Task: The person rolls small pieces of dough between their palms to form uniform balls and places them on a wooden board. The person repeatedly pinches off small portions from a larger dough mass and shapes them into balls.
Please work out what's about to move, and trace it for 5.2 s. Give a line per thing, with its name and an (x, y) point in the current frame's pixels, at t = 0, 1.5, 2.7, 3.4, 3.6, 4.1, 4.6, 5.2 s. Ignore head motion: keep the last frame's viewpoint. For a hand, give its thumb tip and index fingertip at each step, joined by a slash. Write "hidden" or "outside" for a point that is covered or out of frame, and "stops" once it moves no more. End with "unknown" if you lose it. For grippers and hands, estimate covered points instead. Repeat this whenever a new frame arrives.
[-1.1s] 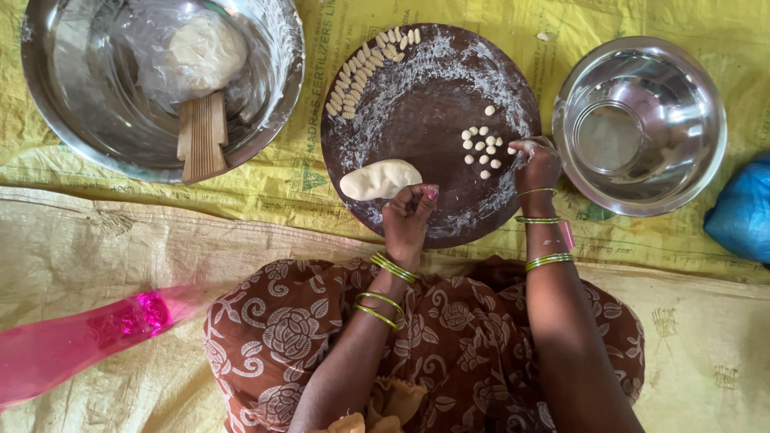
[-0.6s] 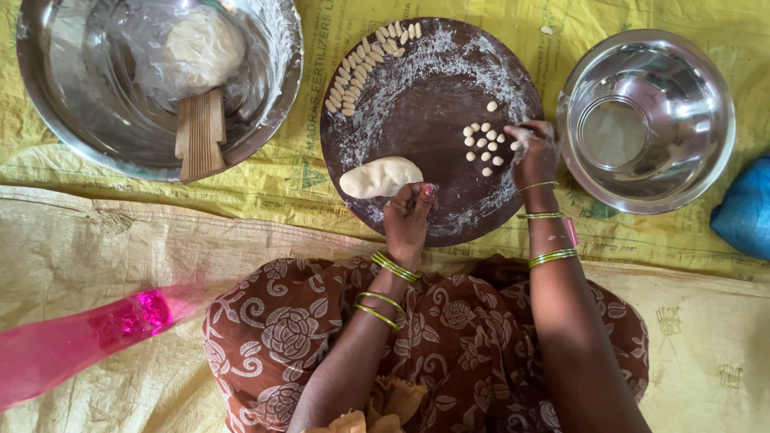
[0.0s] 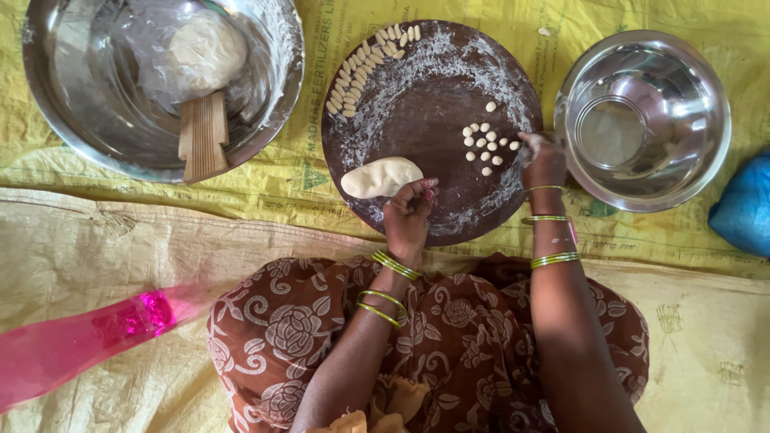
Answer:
left hand: (432, 192)/(434, 182) (455, 205)/(452, 197) (424, 186)/(422, 186) (431, 193)/(433, 183) (431, 194)/(432, 181) (442, 205)/(433, 192) (435, 206)/(434, 202) (391, 175)/(404, 177)
right hand: (530, 146)/(522, 135) (466, 215)/(461, 210) (565, 143)/(557, 151) (506, 152)/(514, 146) (531, 145)/(521, 135) (448, 221)/(448, 204) (448, 209)/(447, 200) (443, 180)/(445, 178)

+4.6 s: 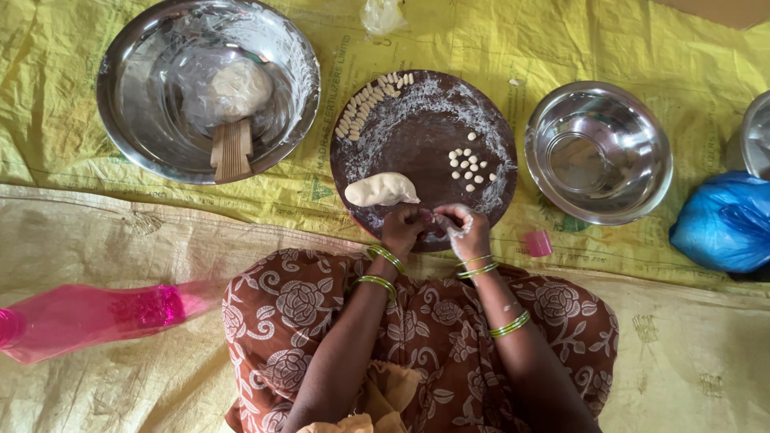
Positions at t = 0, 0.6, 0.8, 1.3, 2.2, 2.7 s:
left hand: (429, 217)/(429, 214) (392, 187)/(403, 189) (414, 196)/(422, 203) (407, 188)/(410, 194) (418, 208)/(422, 211) (409, 195)/(416, 196)
right hand: (439, 217)/(438, 209) (436, 193)/(437, 192) (430, 191)/(430, 188) (425, 210)/(426, 202) (456, 209)/(459, 207) (457, 202)/(455, 198)

